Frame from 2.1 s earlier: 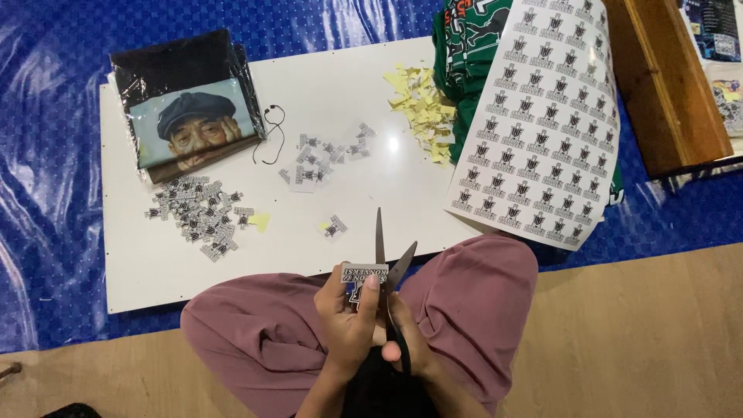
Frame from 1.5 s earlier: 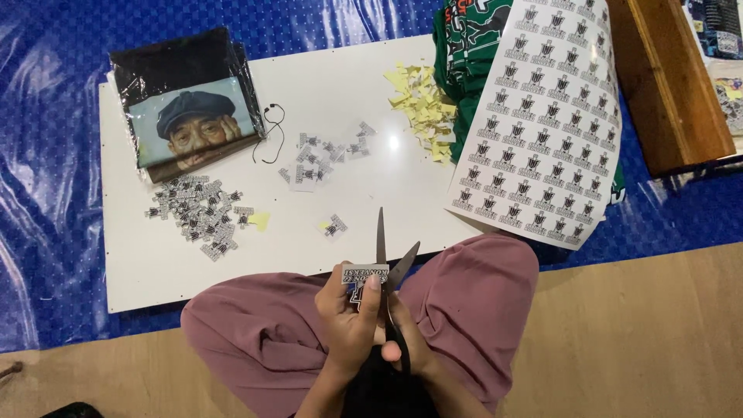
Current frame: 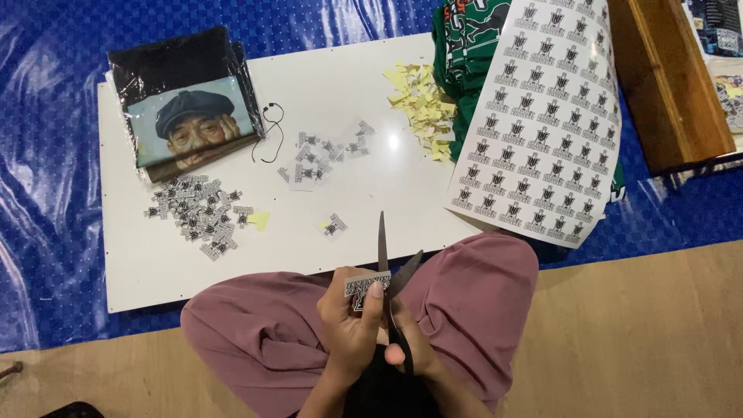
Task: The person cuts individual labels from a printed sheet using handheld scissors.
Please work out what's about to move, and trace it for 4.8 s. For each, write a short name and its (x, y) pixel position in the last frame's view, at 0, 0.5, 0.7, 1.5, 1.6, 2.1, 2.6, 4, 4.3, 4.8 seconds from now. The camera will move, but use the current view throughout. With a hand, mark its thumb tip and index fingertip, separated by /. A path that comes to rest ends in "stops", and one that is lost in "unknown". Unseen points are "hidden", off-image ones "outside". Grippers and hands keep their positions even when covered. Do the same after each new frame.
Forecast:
black-handled scissors: (388, 300) (390, 301) (391, 301) (391, 299) (391, 295) (385, 277) (385, 278) (386, 283) stops
black-and-white logo label: (367, 289) (370, 289) (373, 291) (372, 286) (371, 283) (365, 259) (366, 261) (368, 273) (373, 279) (374, 281)
left hand: (379, 286)/(380, 284) (382, 286)/(385, 284) (384, 287)/(387, 286) (384, 282)/(382, 287) (383, 281)/(379, 281) (374, 263)/(372, 262) (375, 265)/(372, 270) (379, 269)/(374, 281) (382, 274)/(381, 283) (381, 278)/(383, 282)
right hand: (396, 358)/(370, 286) (382, 339)/(373, 285) (390, 317)/(375, 292) (396, 303)/(373, 300) (388, 309)/(373, 286) (401, 328)/(370, 267) (398, 328)/(371, 266) (396, 332)/(370, 270) (395, 334)/(368, 282) (393, 336)/(371, 286)

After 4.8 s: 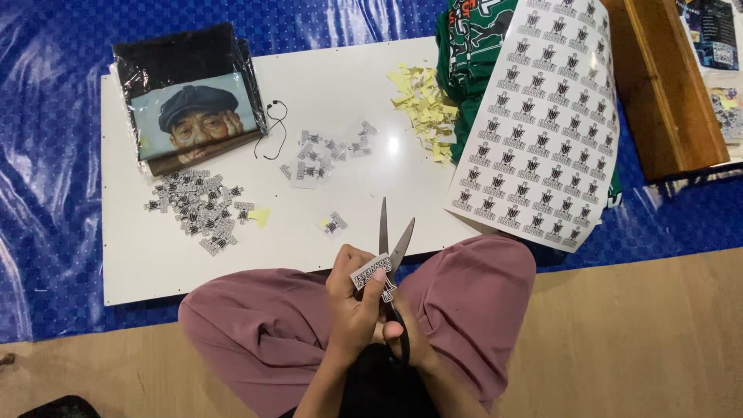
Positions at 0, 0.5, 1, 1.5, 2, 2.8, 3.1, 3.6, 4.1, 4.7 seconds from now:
black-and-white logo label: (375, 276) (363, 267) (356, 256) (350, 251) (357, 255) stops
left hand: (382, 273)/(384, 278) (371, 269)/(369, 269) (360, 262)/(359, 264) (354, 252)/(352, 262) (364, 258)/(360, 272) (364, 260)/(358, 264) (365, 260)/(360, 269) stops
right hand: (393, 331)/(371, 283) (389, 331)/(366, 275) (388, 338)/(354, 298) (364, 323)/(360, 296) (383, 341)/(363, 274) (383, 342)/(363, 273) (386, 344)/(360, 270) (385, 339)/(360, 273) (384, 339)/(356, 284) (388, 344)/(361, 282)

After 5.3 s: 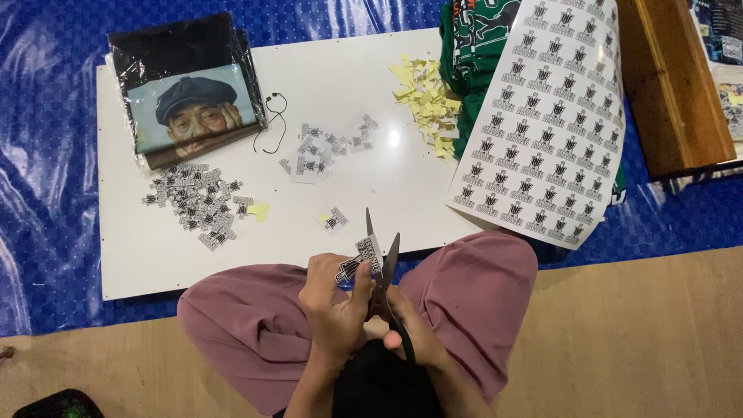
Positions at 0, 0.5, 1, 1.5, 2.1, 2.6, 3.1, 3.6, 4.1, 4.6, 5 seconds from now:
right hand: (391, 342)/(361, 282) (392, 346)/(359, 284) (390, 345)/(359, 286) (397, 346)/(358, 291) (398, 351)/(358, 287) (367, 324)/(358, 287) (397, 351)/(367, 283) (397, 353)/(358, 301) stops

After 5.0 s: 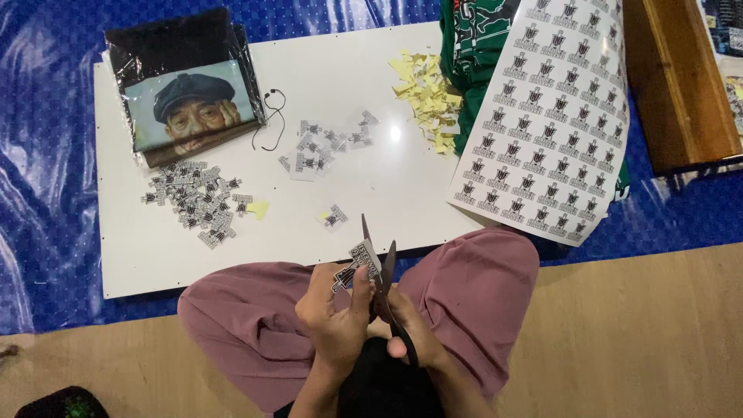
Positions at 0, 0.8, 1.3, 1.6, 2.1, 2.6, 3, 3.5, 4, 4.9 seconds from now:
right hand: (397, 348)/(359, 296) (402, 351)/(361, 283) (399, 352)/(359, 294) (400, 356)/(357, 290) (400, 352)/(359, 296) (391, 346)/(360, 303) (399, 345)/(359, 297) (377, 337)/(361, 301) (371, 332)/(358, 288) (398, 346)/(361, 290)

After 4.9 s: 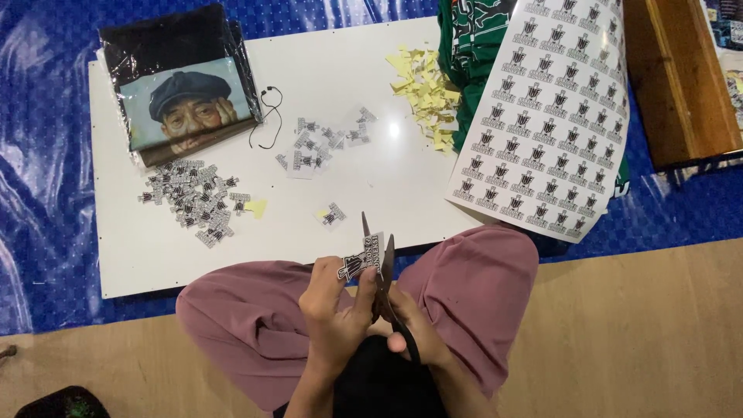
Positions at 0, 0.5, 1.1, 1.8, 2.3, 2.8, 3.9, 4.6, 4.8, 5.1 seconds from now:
left hand: (375, 271)/(366, 272) (375, 270)/(365, 270) (375, 270)/(363, 274) (376, 270)/(368, 269) (375, 273)/(368, 275) (377, 272)/(367, 270) (373, 274)/(367, 272) (374, 275)/(370, 282) (375, 276)/(368, 277) (375, 274)/(367, 293)
right hand: (397, 344)/(360, 288) (400, 345)/(359, 284) (401, 343)/(361, 296) (399, 345)/(362, 293) (399, 344)/(360, 290) (373, 328)/(361, 302) (385, 336)/(363, 307) (403, 347)/(358, 288) (402, 346)/(356, 294) (405, 350)/(361, 302)

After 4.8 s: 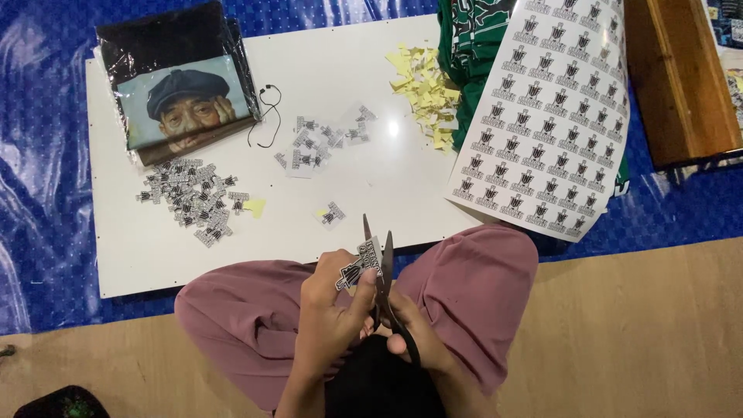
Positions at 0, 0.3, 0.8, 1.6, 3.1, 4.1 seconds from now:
left hand: (374, 276)/(366, 278) (374, 275)/(365, 293) (375, 279)/(370, 286) (374, 279)/(371, 284) (380, 280)/(374, 280) (378, 281)/(376, 270)
right hand: (401, 347)/(355, 294) (404, 350)/(360, 302) (404, 349)/(359, 294) (401, 349)/(358, 292) (406, 351)/(360, 286) (364, 322)/(364, 308)

